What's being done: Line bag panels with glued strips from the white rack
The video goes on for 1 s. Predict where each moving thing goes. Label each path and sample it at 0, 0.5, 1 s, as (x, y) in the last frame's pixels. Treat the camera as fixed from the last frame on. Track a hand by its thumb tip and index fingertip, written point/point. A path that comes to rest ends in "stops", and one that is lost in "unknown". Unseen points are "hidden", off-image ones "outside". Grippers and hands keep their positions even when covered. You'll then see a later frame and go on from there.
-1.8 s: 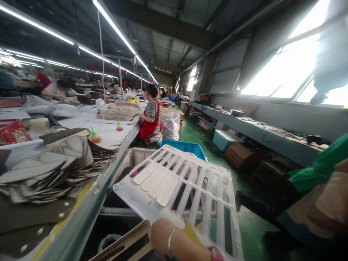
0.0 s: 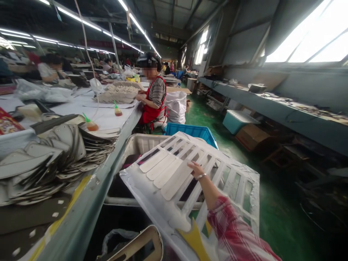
olive-gray fabric strip with white backing: (177, 181) (186, 204) hidden
right hand: (187, 163)/(189, 162) (205, 146)/(201, 149) (176, 220)/(154, 232)

